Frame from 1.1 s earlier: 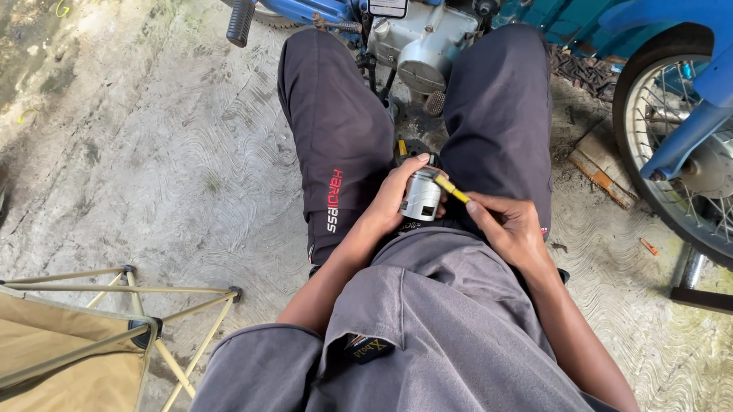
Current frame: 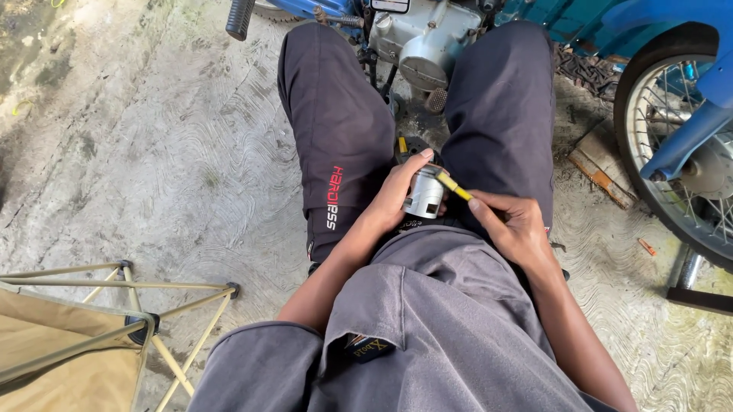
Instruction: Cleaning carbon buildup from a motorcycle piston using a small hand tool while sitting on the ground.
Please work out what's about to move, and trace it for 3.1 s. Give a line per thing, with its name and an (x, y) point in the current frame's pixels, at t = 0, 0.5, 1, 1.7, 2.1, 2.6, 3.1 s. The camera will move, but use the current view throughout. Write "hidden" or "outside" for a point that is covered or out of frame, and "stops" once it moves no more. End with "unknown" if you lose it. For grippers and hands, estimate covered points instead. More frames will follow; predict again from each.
small yellow-handled brush: (456, 188) (455, 188) (449, 198) (446, 204) (454, 190) stops

